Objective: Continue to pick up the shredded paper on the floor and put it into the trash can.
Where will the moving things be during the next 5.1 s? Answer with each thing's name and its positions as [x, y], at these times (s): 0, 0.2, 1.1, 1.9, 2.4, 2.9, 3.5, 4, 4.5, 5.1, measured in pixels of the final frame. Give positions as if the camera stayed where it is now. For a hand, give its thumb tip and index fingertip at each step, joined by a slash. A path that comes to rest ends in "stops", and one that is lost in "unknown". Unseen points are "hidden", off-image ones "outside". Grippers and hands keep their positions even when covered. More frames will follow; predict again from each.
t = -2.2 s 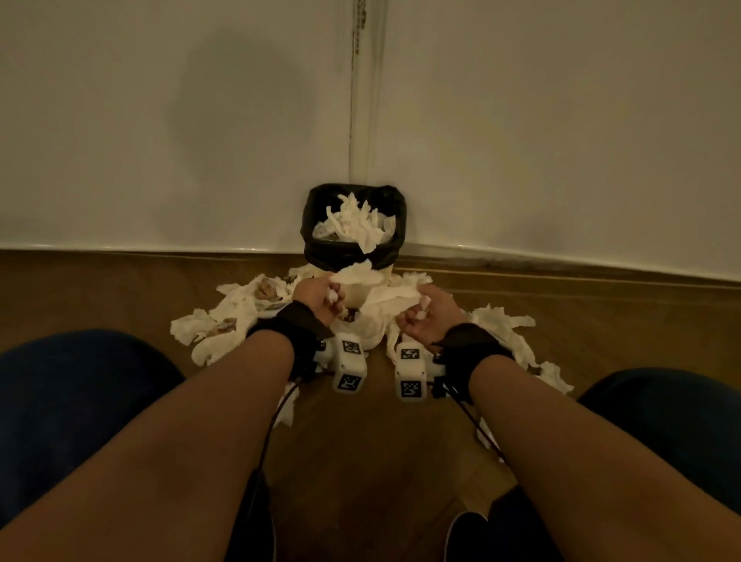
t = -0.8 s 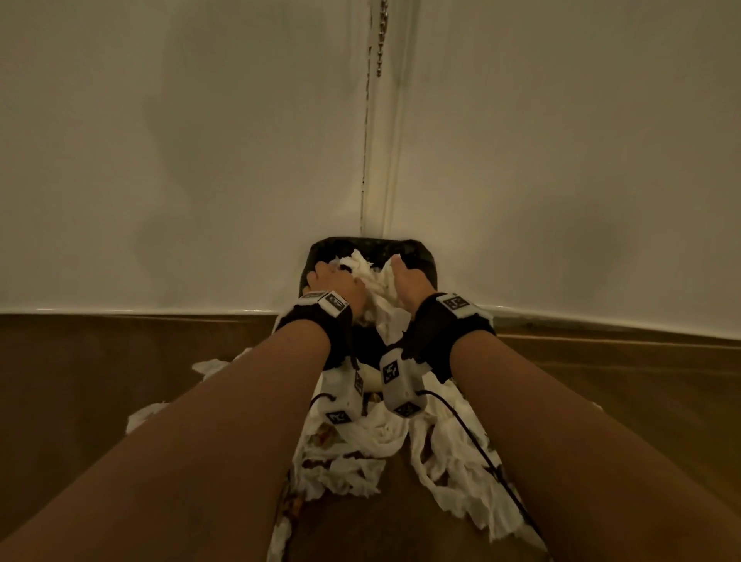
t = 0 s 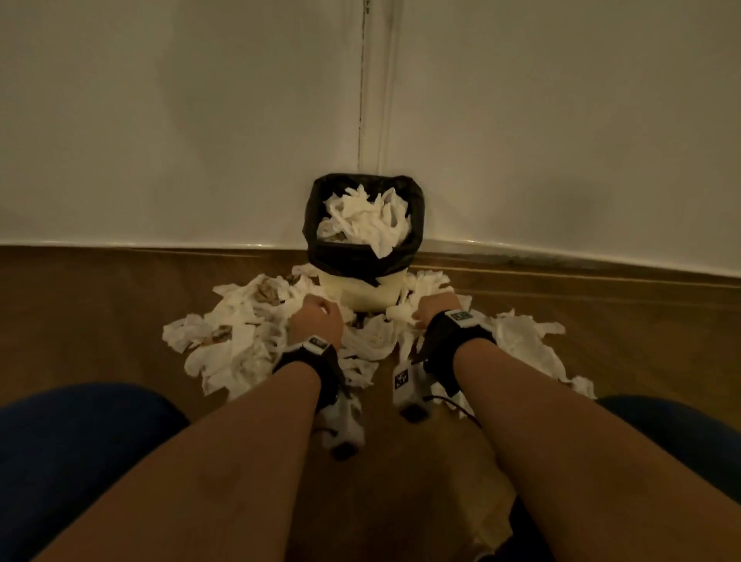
long white tissue strip: [370, 340] [370, 340] [364, 343] [383, 220] [374, 178] [370, 219] [366, 225] [365, 220] [381, 207] [384, 205]
left hand: [326, 299]/[323, 303] [349, 350]/[349, 357] [357, 355]/[347, 372] [363, 198]/[359, 187] [338, 145]/[343, 130] [340, 188]/[342, 175] [356, 241]/[351, 237] [336, 209]/[341, 208] [345, 229]/[349, 218] [365, 266]/[352, 282]
right hand: [414, 304]/[427, 306] [384, 341]/[385, 340] [386, 331]/[390, 342] [414, 192]/[411, 175] [431, 113]/[436, 81] [399, 190]/[402, 170] [366, 247]/[370, 250] [397, 188]/[383, 187] [364, 225]/[367, 226] [385, 259]/[396, 272]

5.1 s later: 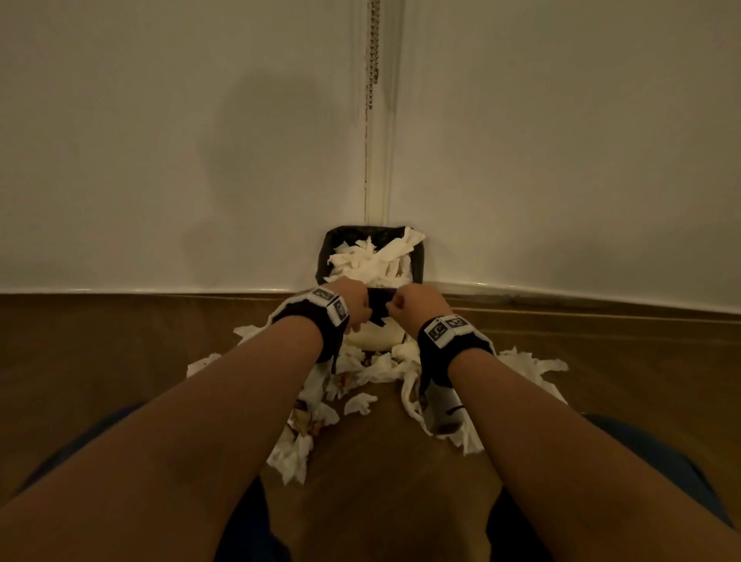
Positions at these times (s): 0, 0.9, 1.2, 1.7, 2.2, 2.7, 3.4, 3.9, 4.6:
small white paper scrap: [360, 403] [352, 406] [353, 423] [349, 427] [366, 426] [388, 364] [429, 258] [391, 267] hidden
thin white paper shred: hidden hidden hidden hidden [336, 418] [349, 363] [376, 205] [363, 241] hidden
left hand: [370, 307]/[359, 322] [338, 431]/[335, 419] [326, 427]/[332, 432] [329, 429]/[338, 389] [333, 420]/[334, 399] [341, 366]/[341, 360] [363, 211]/[372, 207] [360, 261]/[355, 255] [361, 288]/[352, 287]
right hand: [389, 301]/[399, 313] [358, 430]/[346, 417] [358, 430]/[361, 424] [359, 435]/[347, 411] [364, 424]/[364, 415] [392, 360]/[388, 356] [447, 262]/[428, 254] [396, 286]/[391, 274] [361, 306]/[365, 289]

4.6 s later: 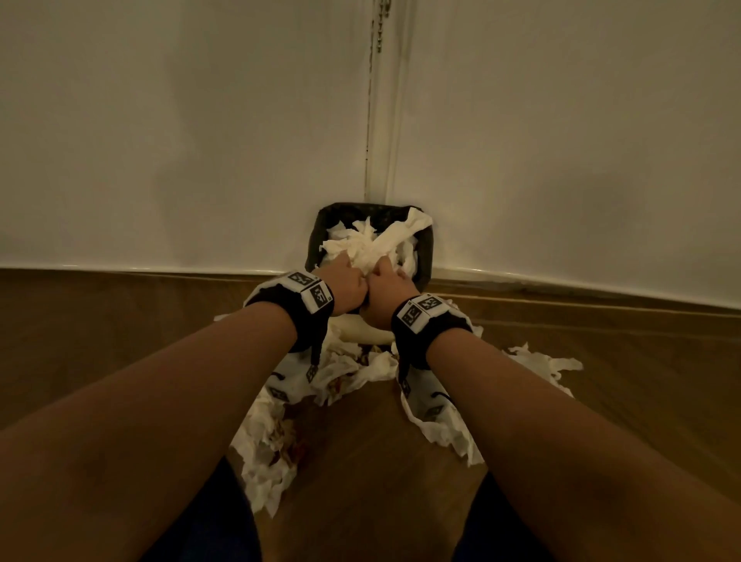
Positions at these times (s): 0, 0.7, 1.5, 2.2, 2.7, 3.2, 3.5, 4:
brown and white crumpled paper bunch: [274, 444] [274, 444] [274, 444] [274, 444] [281, 437] [284, 440] [275, 424] [262, 425]
red and white paper scrap: [296, 453] [296, 453] [296, 453] [296, 453] [309, 456] [321, 459] [333, 451] [343, 433]
left hand: [358, 283]/[348, 280] [365, 277]/[354, 293] [336, 274]/[314, 288] [234, 422]/[237, 417] [275, 445]/[288, 416] [280, 435]/[274, 428] [252, 422]/[266, 410] [263, 371]/[270, 374]
right hand: [358, 303]/[362, 281] [362, 292]/[366, 294] [349, 279]/[350, 282] [315, 424]/[319, 413] [285, 461]/[307, 440] [319, 458]/[324, 460] [335, 463]/[318, 453] [348, 420]/[333, 426]

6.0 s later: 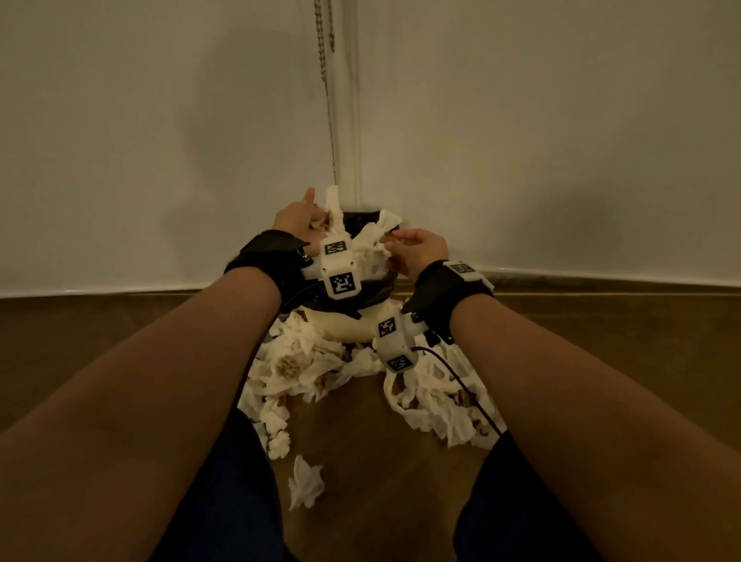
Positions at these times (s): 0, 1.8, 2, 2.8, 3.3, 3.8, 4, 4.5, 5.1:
brown and white crumpled paper bunch: [329, 216] hidden hidden [319, 267] stops
red and white paper scrap: [387, 246] hidden [348, 264] [352, 259] stops
pointed white tissue scrap: [306, 483] [306, 483] [306, 483] [306, 483] [295, 481] [257, 506] [239, 495] [230, 480] [271, 381]
small white paper wad: [278, 444] [278, 444] [278, 444] [278, 444] [278, 444] [257, 456] [256, 466] [279, 444] [313, 329]
left hand: [320, 212]/[325, 206] [328, 269]/[320, 270] [327, 252]/[321, 260] [292, 436]/[293, 425] [307, 489]/[295, 479] [255, 502]/[257, 483] [230, 496]/[234, 495] [222, 482]/[225, 482] [274, 387]/[275, 371]
right hand: [386, 246]/[388, 240] [350, 272]/[351, 276] [351, 261]/[360, 270] [325, 356]/[333, 368] [292, 413]/[288, 414] [255, 465]/[247, 453] [255, 471]/[252, 446] [267, 459]/[279, 445] [299, 355]/[298, 325]

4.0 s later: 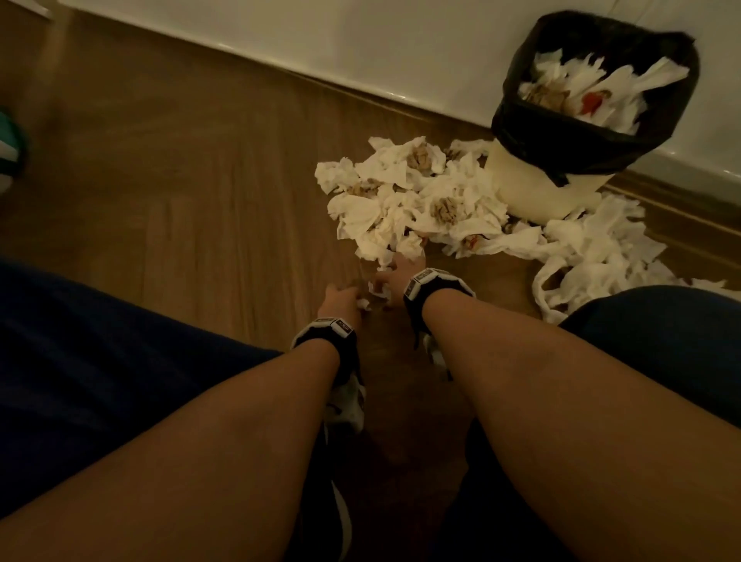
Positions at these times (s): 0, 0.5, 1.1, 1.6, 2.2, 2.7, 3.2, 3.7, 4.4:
pointed white tissue scrap: [364, 305] [362, 289] [466, 208] outside [660, 68] hidden hidden hidden hidden
small white paper wad: [379, 290] [407, 281] [530, 170] outside [684, 71] hidden hidden hidden hidden
left hand: [356, 302]/[356, 303] [355, 287]/[355, 289] [465, 217]/[469, 200] outside [658, 64]/[655, 67] [593, 113]/[569, 123] [607, 77]/[581, 92] [551, 176]/[532, 190] [514, 268]/[539, 252]
right hand: [383, 293]/[382, 271] [399, 288]/[409, 281] [508, 192]/[522, 154] [734, 67]/outside [696, 74]/[700, 61] [605, 119]/[598, 116] [637, 85]/[631, 97] [579, 156]/[582, 174] [561, 273]/[552, 276]

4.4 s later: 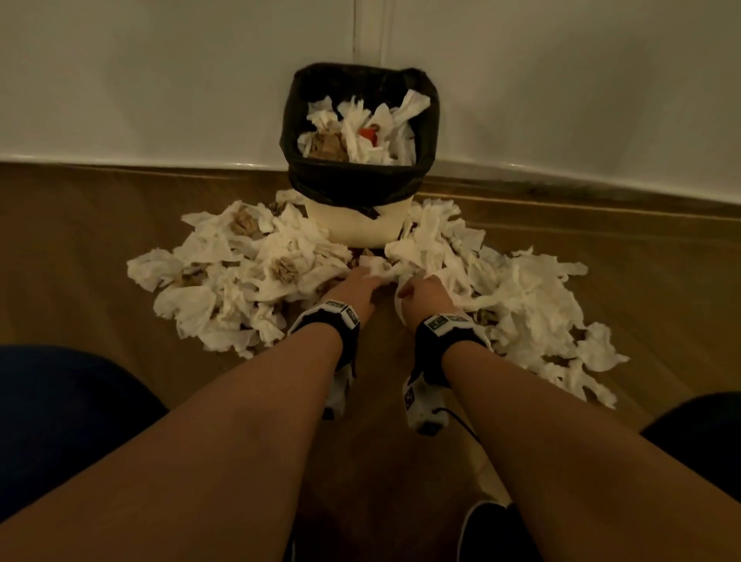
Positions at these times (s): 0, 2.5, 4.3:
large white tissue bunch: [388, 270] [517, 118] [357, 132]
left hand: [368, 300]/[385, 276] [362, 44]/outside [318, 143]/[324, 134]
right hand: [406, 292]/[403, 294] [611, 137]/[582, 146] [396, 140]/[392, 131]

